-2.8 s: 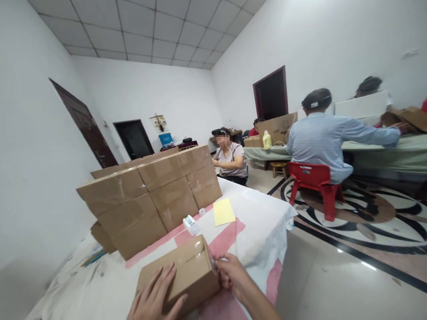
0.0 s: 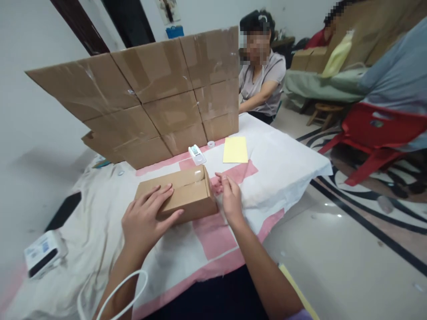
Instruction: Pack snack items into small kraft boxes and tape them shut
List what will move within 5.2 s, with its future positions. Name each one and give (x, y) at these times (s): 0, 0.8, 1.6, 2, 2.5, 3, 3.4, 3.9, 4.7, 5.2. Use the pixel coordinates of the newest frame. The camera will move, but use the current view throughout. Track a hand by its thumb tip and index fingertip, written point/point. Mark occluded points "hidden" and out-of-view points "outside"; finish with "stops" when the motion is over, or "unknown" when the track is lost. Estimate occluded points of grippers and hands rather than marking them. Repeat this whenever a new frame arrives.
small kraft box: (179, 197) (144, 228) (237, 134) (252, 118) (252, 112) (254, 109) (248, 111) (243, 118) (174, 121) hidden
left hand: (178, 209)/(171, 191) (182, 224)/(174, 205) (277, 181)/(286, 170) (267, 177)/(272, 170) (244, 149)/(244, 145) (255, 133)/(256, 120) (253, 133)/(255, 119) (198, 138)/(203, 131) (82, 161)/(81, 163) (119, 163)/(119, 162)

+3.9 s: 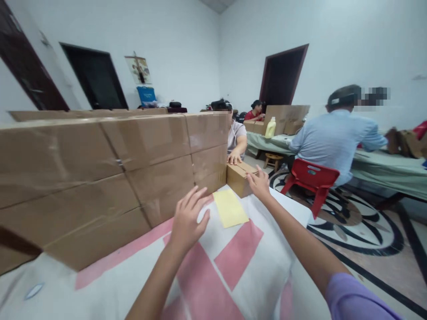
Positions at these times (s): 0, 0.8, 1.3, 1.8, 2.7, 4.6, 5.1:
small kraft box: (241, 178) (179, 196) hidden hidden hidden hidden hidden
left hand: (206, 210)/(211, 200) outside (35, 271)/(36, 266) (27, 271)/(33, 271) (40, 285)/(25, 287) unknown
right hand: (248, 176)/(245, 174) outside unknown

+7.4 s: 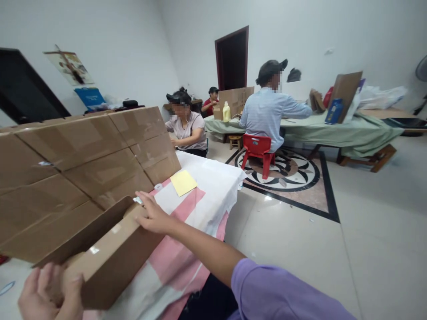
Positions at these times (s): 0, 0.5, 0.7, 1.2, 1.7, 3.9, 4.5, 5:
long kraft box: (103, 253) (111, 257) (111, 254) (115, 254) (116, 249) (74, 271) (75, 273) (67, 274)
right hand: (133, 218)/(133, 195) (131, 213)/(131, 216) stops

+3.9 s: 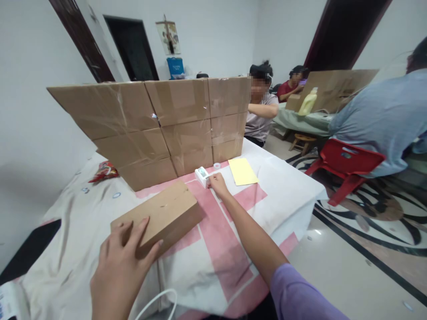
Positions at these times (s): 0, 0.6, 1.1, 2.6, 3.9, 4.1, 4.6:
long kraft box: (159, 220) (158, 223) (154, 221) hidden (151, 216) stops

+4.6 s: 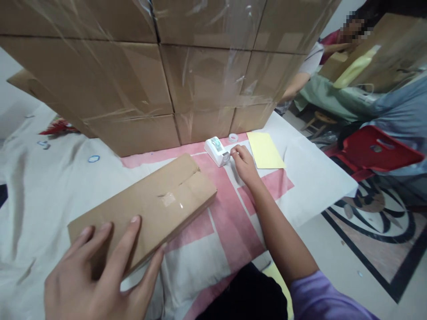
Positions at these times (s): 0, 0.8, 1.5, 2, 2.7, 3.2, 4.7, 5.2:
long kraft box: (148, 211) (147, 212) (150, 214) (150, 214) (156, 213) (153, 219) (154, 220) (155, 214)
right hand: (233, 151)/(231, 157) (231, 157)/(227, 157) (232, 153)/(231, 155) (237, 147)/(236, 150) (238, 161)/(238, 155) (238, 167)/(232, 165) (249, 170)/(249, 175) (233, 160)/(236, 169)

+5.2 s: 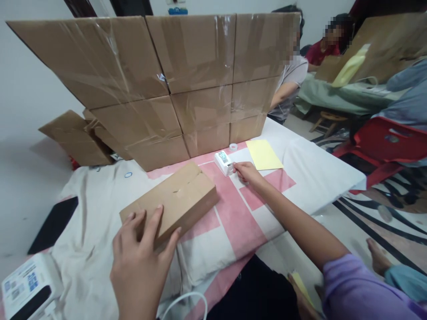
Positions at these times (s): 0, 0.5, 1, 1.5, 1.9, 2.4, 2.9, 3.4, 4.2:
long kraft box: (172, 203) (173, 202) (167, 212) (167, 212) (167, 212) (175, 201) (173, 203) (180, 202) (189, 197)
strip of clear tape: hidden (232, 176) (196, 260) (167, 261) (173, 254) (194, 220) (181, 199) (181, 197) (189, 198)
left hand: (172, 227)/(160, 208) (172, 224)/(161, 206) (189, 261)/(183, 247) (124, 277)/(125, 283) (162, 255)/(164, 257) (154, 212)/(162, 193) (187, 222)/(172, 200) (189, 214)/(173, 192) (191, 216)/(176, 194)
right hand: (232, 165)/(235, 172) (230, 173)/(232, 180) (211, 259)/(204, 272) (212, 237)/(224, 251) (178, 258)/(183, 264) (187, 211)/(200, 220) (180, 194)/(189, 192) (183, 197)/(187, 199) (205, 200)/(215, 201)

